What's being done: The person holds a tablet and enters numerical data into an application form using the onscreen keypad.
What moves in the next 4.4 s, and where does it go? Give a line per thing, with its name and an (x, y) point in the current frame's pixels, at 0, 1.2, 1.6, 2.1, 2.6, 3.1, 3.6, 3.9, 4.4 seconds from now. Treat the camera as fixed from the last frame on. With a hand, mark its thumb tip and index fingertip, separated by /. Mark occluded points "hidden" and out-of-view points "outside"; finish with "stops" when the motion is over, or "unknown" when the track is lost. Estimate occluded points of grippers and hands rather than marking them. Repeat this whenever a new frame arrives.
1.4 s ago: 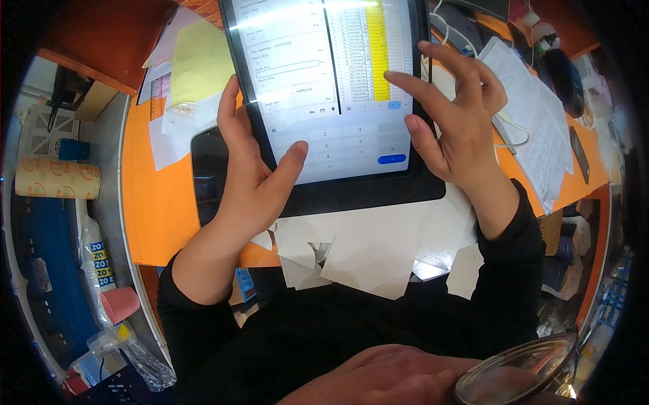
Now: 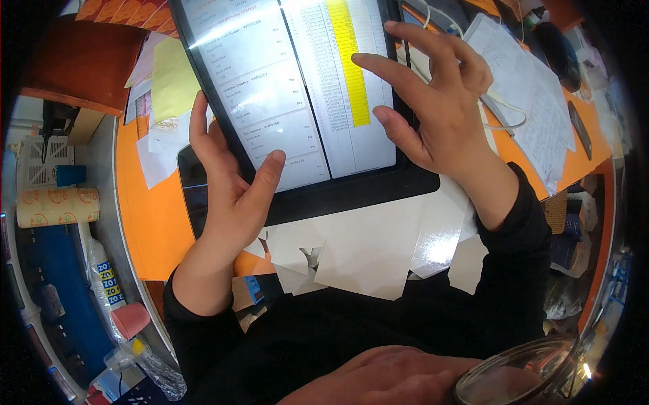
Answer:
black tablet: (294, 83) (309, 84) (310, 82) (301, 77) (306, 75) (305, 76) (306, 76) (304, 76) (301, 79)
left hand: (279, 153)/(207, 90) (255, 139)/(222, 91) (254, 135)/(226, 90) (253, 144)/(230, 97) (255, 148)/(232, 94) (256, 149)/(231, 94) (258, 149)/(232, 94) (255, 148)/(233, 97) (251, 149)/(230, 98)
right hand: (389, 100)/(366, 67) (383, 152)/(370, 114) (384, 152)/(371, 114) (380, 174)/(364, 139) (384, 178)/(369, 143) (381, 179)/(369, 143) (383, 180)/(368, 145) (379, 181)/(368, 147) (379, 181)/(365, 152)

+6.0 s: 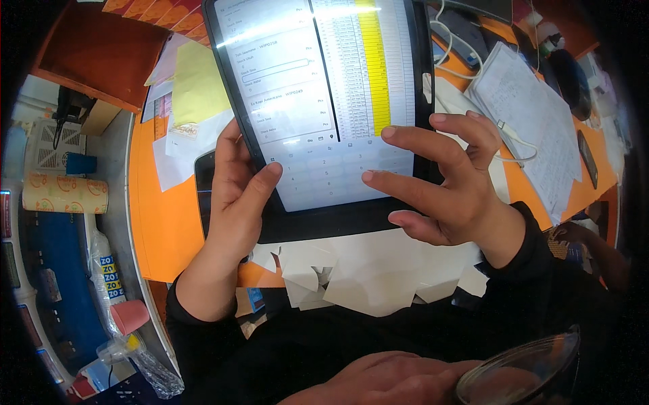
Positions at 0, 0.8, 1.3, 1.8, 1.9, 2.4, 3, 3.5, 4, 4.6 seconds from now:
left hand: (277, 166)/(246, 111) (302, 166)/(258, 104) (305, 169)/(270, 113) (305, 171)/(258, 106) (306, 172)/(256, 104) (307, 172)/(248, 104) (304, 174)/(255, 106) (302, 176)/(256, 107) unknown

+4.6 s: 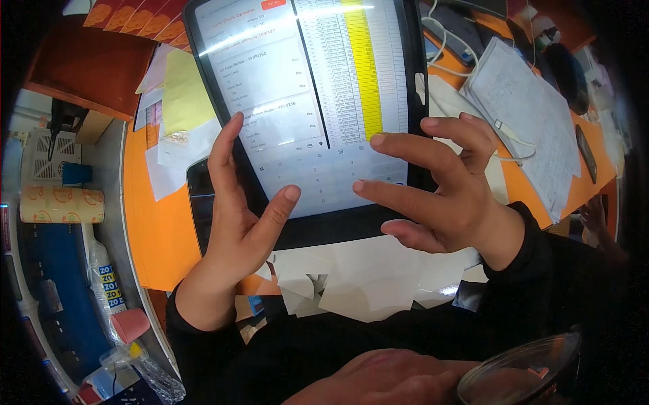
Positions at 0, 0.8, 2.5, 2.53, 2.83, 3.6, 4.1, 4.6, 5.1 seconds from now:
left hand: (295, 187)/(242, 116) (296, 186)/(244, 115) (301, 188)/(270, 129) (301, 188)/(271, 130) (301, 185)/(258, 118) (303, 187)/(259, 116) (300, 187)/(264, 130) (300, 186)/(257, 119) (299, 191)/(260, 122)

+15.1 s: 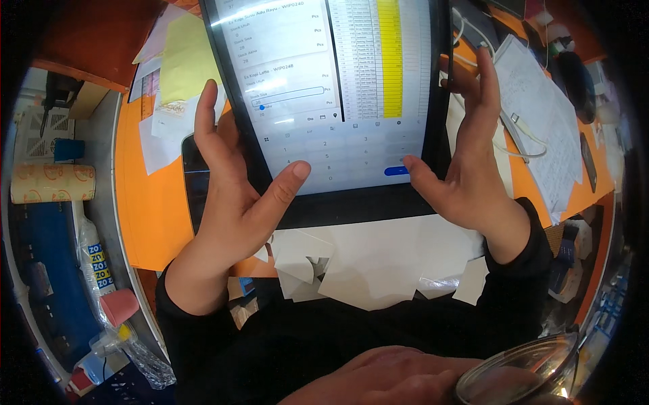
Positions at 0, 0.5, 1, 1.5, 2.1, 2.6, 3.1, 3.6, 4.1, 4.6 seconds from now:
black tablet: (334, 84) (336, 86) (338, 89) (338, 88) (332, 80) (326, 73) (327, 76) (328, 77) (338, 80) (339, 83)
left hand: (304, 166)/(216, 81) (284, 172)/(222, 83) (286, 154)/(240, 88) (287, 158)/(241, 87) (286, 160)/(240, 86) (285, 161)/(237, 86) (286, 159)/(239, 86) (285, 161)/(238, 86) (277, 173)/(240, 85) (286, 167)/(241, 84)
right hand: (422, 151)/(479, 54) (419, 155)/(465, 53) (403, 161)/(467, 57) (411, 162)/(458, 55) (408, 170)/(457, 58) (402, 172)/(453, 61) (413, 166)/(457, 62) (416, 164)/(462, 63) (422, 160)/(468, 60) (419, 159)/(464, 58)

